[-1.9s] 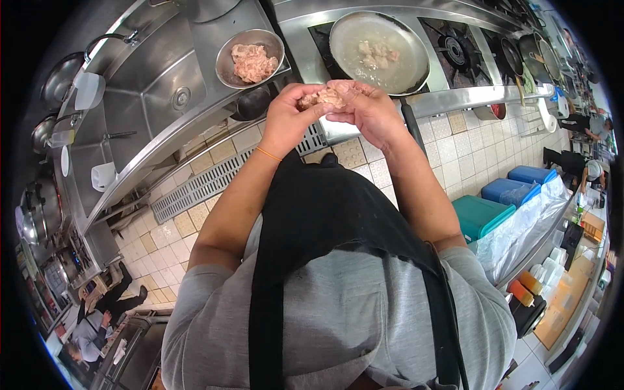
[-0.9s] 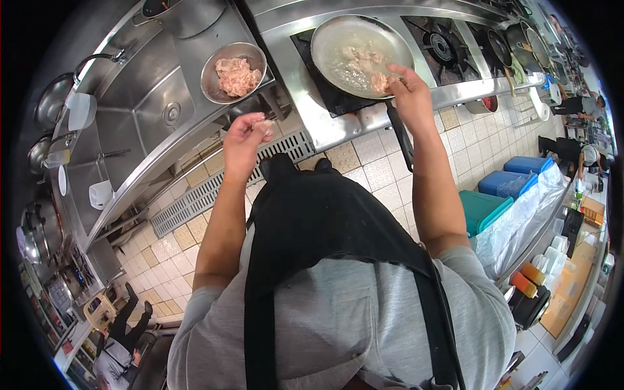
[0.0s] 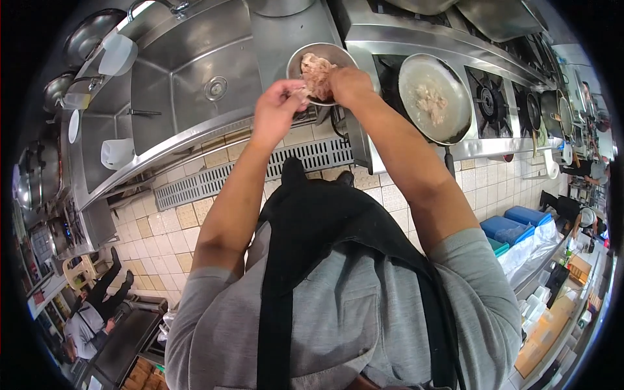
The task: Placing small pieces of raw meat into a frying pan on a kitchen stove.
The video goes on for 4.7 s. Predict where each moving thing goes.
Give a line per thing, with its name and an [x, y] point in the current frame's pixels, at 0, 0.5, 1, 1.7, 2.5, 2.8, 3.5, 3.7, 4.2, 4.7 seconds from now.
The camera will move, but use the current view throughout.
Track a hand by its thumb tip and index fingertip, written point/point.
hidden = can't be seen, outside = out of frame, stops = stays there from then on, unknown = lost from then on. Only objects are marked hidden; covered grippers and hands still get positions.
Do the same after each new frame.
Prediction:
small raw meat piece: hidden [338, 80] [327, 72] [335, 85] [403, 151] [452, 136] hidden hidden hidden hidden
left hand: [300, 92]/[302, 84] [309, 89]/[312, 83] [328, 82]/[331, 70] [333, 96]/[333, 79] [394, 148]/[398, 144] [369, 132]/[372, 123] [298, 109]/[299, 101] [303, 86]/[306, 79] [303, 72]/[306, 63] [293, 71]/[291, 61]
right hand: [337, 87]/[337, 83] [349, 77]/[349, 73] [338, 63]/[329, 66] [349, 79]/[345, 74] [406, 148]/[402, 145] [458, 139]/[450, 132] [356, 90]/[359, 87] [331, 86]/[341, 83] [342, 86]/[344, 84] [325, 92]/[332, 85]

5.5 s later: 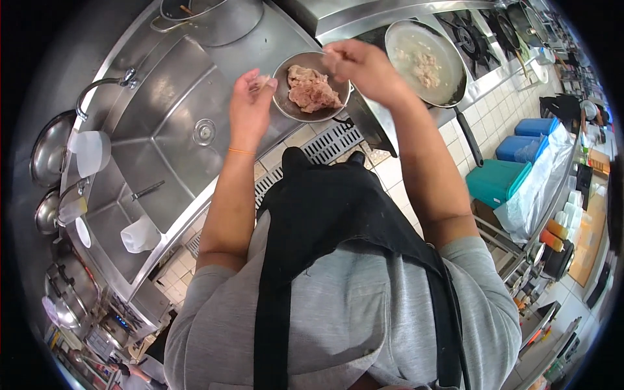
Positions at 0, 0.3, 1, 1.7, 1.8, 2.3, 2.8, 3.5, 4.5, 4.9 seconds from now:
heap of raw meat: [312, 90] [312, 90] [312, 90] [312, 90] [312, 90] [312, 90] [312, 90] [310, 92] [297, 96] [296, 96]
small raw meat piece: [332, 62] [303, 75] [361, 96] [426, 107] [429, 106] [450, 96] [454, 78] hidden hidden hidden
left hand: [270, 85]/[258, 76] [301, 94]/[290, 65] [358, 106]/[357, 87] [413, 116]/[414, 106] [416, 115]/[414, 107] [383, 106]/[380, 103] [302, 113]/[302, 108] [283, 101]/[280, 102] [276, 97]/[274, 94] [278, 96]/[276, 88]
right hand: [330, 63]/[326, 55] [308, 81]/[305, 63] [369, 88]/[357, 91] [419, 109]/[415, 106] [422, 109]/[420, 105] [460, 99]/[449, 90] [462, 76]/[462, 71] [334, 84]/[330, 85] [329, 69]/[326, 65] [329, 71]/[331, 75]

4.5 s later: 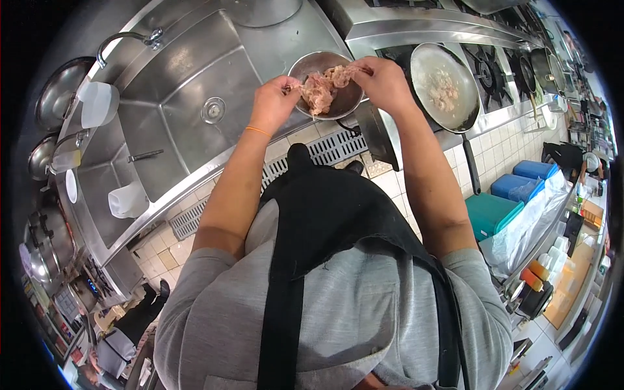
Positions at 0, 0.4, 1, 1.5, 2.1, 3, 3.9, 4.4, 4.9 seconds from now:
heap of raw meat: [318, 92] [318, 91] [309, 94] [329, 97] [334, 89] hidden hidden [315, 94] [323, 88]
small raw meat piece: hidden hidden hidden hidden [353, 63] [341, 78] [341, 83] [341, 86] [470, 107]
left hand: [297, 89]/[294, 85] [300, 88]/[299, 80] [296, 90]/[296, 85] [323, 92]/[322, 72] [334, 107]/[330, 76] [342, 97]/[324, 63] [331, 92]/[328, 77] [323, 89]/[317, 77] [270, 93]/[266, 85]
right hand: [355, 73]/[353, 69] [354, 75]/[354, 80] [322, 91]/[321, 87] [333, 86]/[330, 76] [357, 57]/[350, 60] [351, 63]/[341, 58] [344, 72]/[328, 74] [340, 85]/[334, 91] [478, 104]/[474, 94]

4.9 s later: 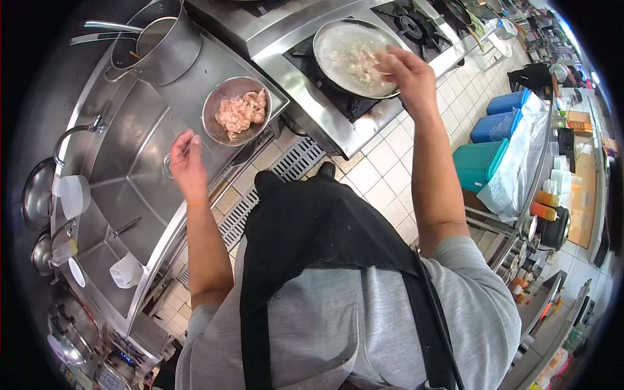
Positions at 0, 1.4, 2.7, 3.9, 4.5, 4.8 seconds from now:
small steel bowl: [237, 111] [229, 111] [389, 275] [429, 359] [333, 387] outside
heap of raw meat: [240, 113] [233, 113] [387, 268] [427, 355] [330, 381] outside
left hand: [196, 139]/[190, 133] [209, 129]/[200, 132] [381, 264]/[378, 263] [431, 282]/[429, 276] [372, 319]/[372, 315] [300, 386]/[300, 385]
right hand: [392, 57]/[386, 49] [419, 178]/[418, 175] [408, 313]/[414, 309] [415, 363]/[414, 363] [315, 389]/[312, 389] outside

